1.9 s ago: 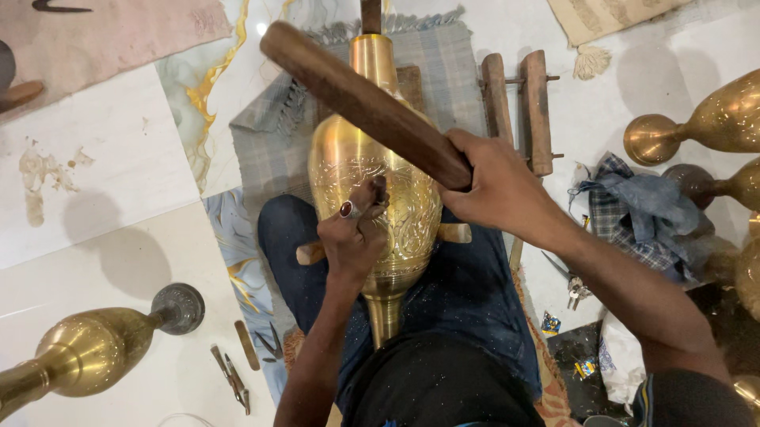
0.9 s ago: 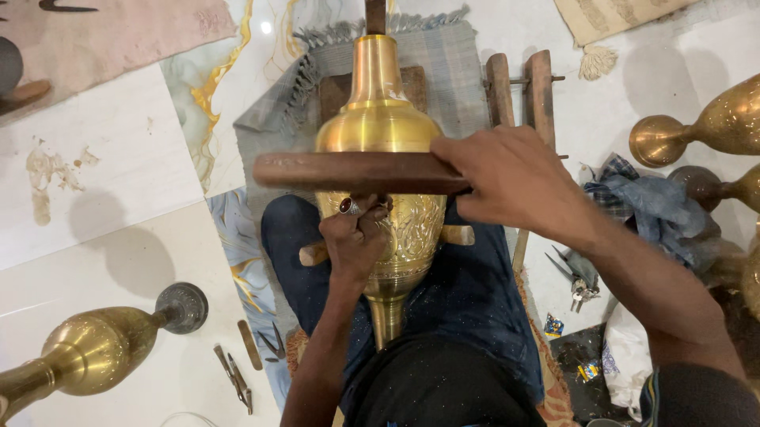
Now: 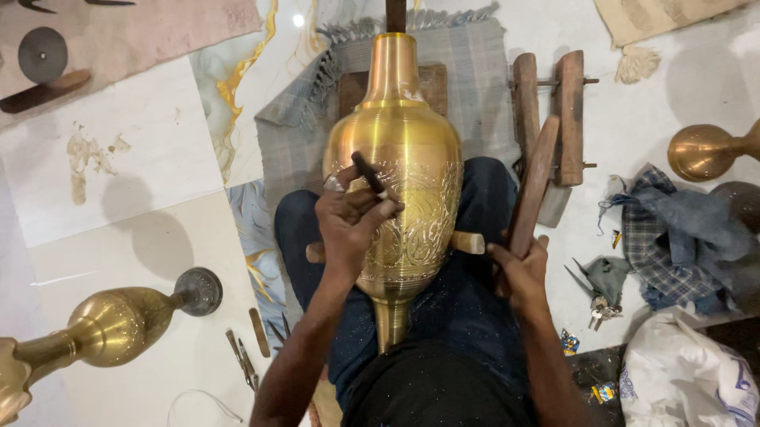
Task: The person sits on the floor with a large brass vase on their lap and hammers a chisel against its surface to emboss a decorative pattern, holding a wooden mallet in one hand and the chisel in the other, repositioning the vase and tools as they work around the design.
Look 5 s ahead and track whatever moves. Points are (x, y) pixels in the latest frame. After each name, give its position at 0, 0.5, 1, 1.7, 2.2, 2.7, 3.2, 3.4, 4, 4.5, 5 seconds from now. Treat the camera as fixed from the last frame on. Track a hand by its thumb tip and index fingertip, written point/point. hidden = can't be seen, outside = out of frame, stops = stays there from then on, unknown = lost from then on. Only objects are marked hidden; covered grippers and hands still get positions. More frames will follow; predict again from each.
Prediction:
wooden mallet stick: (531, 199) (509, 241) (493, 238) (533, 215) (510, 207) (524, 196) (485, 198) (492, 195) (473, 193) (483, 172) (489, 155)
small dark metal chisel: (372, 178) (447, 215) (448, 225) (454, 222) (455, 218) (451, 213) (445, 213) (449, 213) (433, 209) (438, 204) (428, 204)
left hand: (389, 202)/(381, 169) (405, 224)/(435, 208) (398, 227)/(459, 207) (403, 222)/(436, 210) (406, 222)/(429, 209) (404, 220)/(421, 206) (405, 220)/(437, 203) (401, 219)/(421, 205) (396, 220)/(427, 202) (391, 220)/(439, 190) (387, 222)/(394, 207)
right hand: (489, 245)/(502, 233) (477, 294)/(492, 286) (485, 294)/(499, 284) (495, 281)/(508, 268) (498, 275)/(513, 258) (494, 269)/(509, 256) (498, 267)/(508, 249) (491, 266)/(504, 251) (500, 270)/(510, 246) (503, 259)/(512, 235) (499, 250)/(509, 226)

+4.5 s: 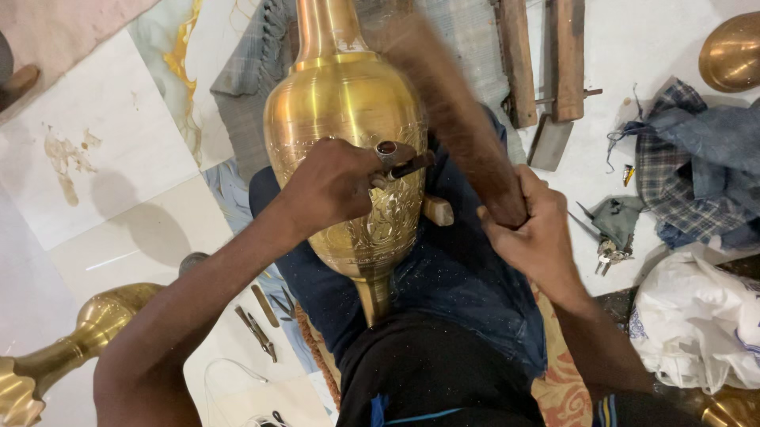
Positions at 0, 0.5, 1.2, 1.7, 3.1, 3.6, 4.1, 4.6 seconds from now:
wooden mallet stick: (461, 121) (463, 101) (391, 124) (389, 125) (400, 47) (377, 53) (360, 68) (353, 82)
small dark metal chisel: (410, 167) (402, 167) (383, 167) (380, 166) (377, 153) (373, 150) (368, 147) (365, 146)
left hand: (362, 191)/(409, 151) (360, 192)/(364, 176) (361, 182)/(362, 174) (360, 184)/(377, 156) (348, 178)/(371, 141) (347, 175)/(365, 153) (344, 172)/(359, 141) (338, 172)/(354, 137)
right hand: (489, 218)/(498, 191) (482, 210)/(493, 182) (471, 192)/(487, 167) (477, 197)/(478, 153) (468, 178)/(479, 137) (463, 161)/(476, 130) (460, 161)/(465, 127) (455, 161)/(463, 121)

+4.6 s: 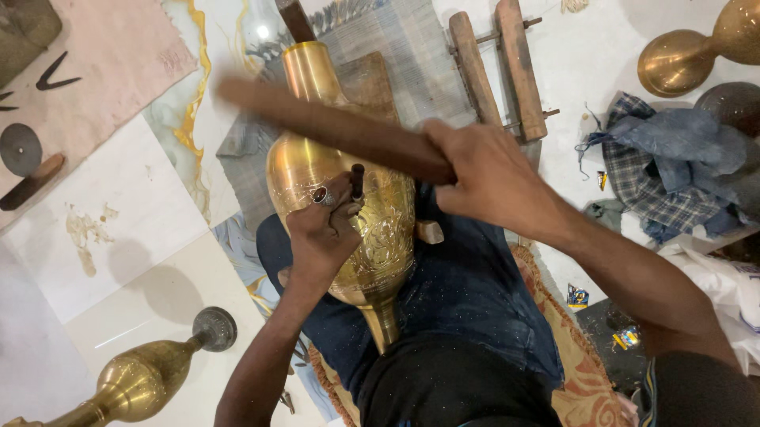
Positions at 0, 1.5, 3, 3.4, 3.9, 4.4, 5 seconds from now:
wooden mallet stick: (340, 129) (326, 159) (342, 145) (319, 169) (329, 165) (319, 165) (250, 112)
small dark metal chisel: (357, 184) (346, 190) (346, 188) (349, 192) (347, 189) (344, 189) (340, 185)
right hand: (438, 185)/(439, 149) (422, 179)/(421, 147) (454, 202)/(436, 165) (426, 196)/(396, 146) (427, 194)/(394, 136) (427, 197)/(400, 147) (418, 194)/(401, 147)

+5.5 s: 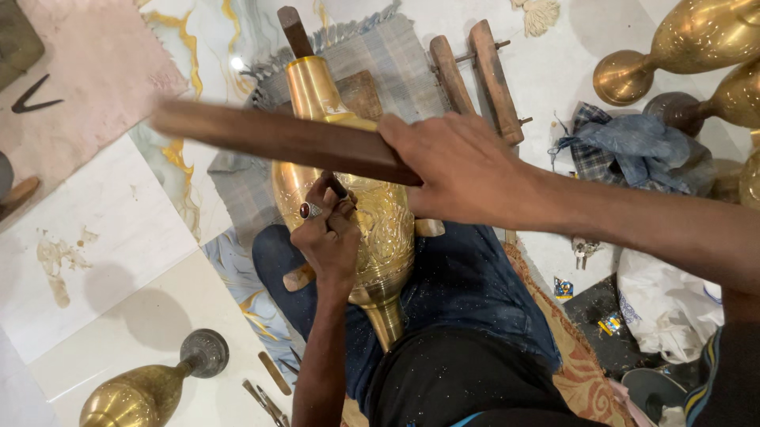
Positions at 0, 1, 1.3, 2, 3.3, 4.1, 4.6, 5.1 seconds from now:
wooden mallet stick: (291, 141) (303, 156) (320, 175) (302, 172) (299, 169) (293, 167) (313, 176) (295, 166)
right hand: (432, 182)/(407, 140) (429, 186)/(402, 148) (419, 193)/(390, 151) (416, 190)/(389, 157) (413, 187)/(385, 152) (411, 186)/(388, 151) (413, 186)/(385, 149) (415, 183)/(387, 145)

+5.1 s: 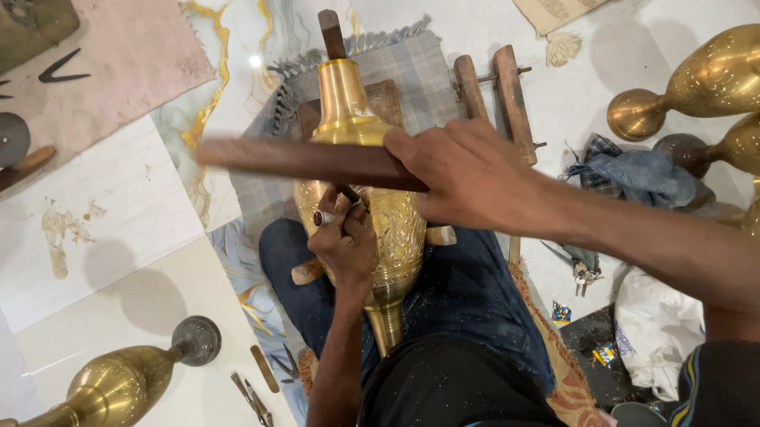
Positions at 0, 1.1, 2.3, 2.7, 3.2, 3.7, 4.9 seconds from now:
wooden mallet stick: (318, 161) (305, 154) (326, 178) (330, 181) (325, 179) (305, 169) (292, 154)
right hand: (432, 191)/(410, 151) (417, 182)/(390, 133) (424, 195)/(406, 166) (423, 191)/(406, 166) (418, 192)/(398, 162) (417, 196)/(395, 158) (429, 190)/(412, 163)

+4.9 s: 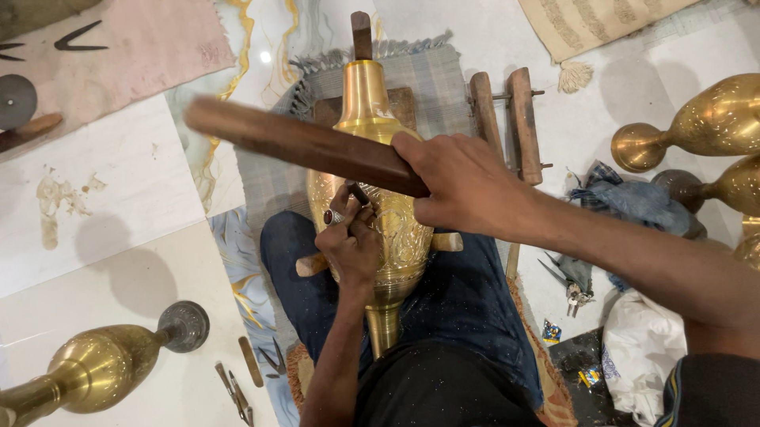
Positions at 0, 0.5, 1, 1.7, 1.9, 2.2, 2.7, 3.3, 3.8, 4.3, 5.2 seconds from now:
wooden mallet stick: (311, 146) (313, 151) (326, 159) (345, 175) (385, 126) (497, 209) (500, 217) (510, 199) (538, 206) (482, 205) (424, 200)
small dark metal chisel: (360, 196) (363, 197) (367, 197) (372, 200) (316, 214) (274, 285) (270, 307) (288, 224) (390, 215) (409, 242) (423, 239)
left hand: (352, 208)/(359, 195) (354, 207)/(360, 192) (359, 206)/(363, 192) (366, 208)/(369, 192) (340, 220)/(315, 205) (287, 279)/(265, 272) (283, 303)/(264, 301) (312, 237)/(287, 214) (383, 246)/(388, 213) (391, 246)/(405, 224) (393, 257)/(413, 227)
right hand: (441, 196)/(427, 168) (426, 199)/(413, 165) (433, 196)/(423, 165) (446, 197)/(434, 168) (454, 192)/(449, 158) (479, 260)/(484, 249) (493, 248)/(492, 247) (489, 255)/(487, 244) (500, 276)/(510, 261) (486, 275)/(492, 255) (486, 250)/(486, 218)

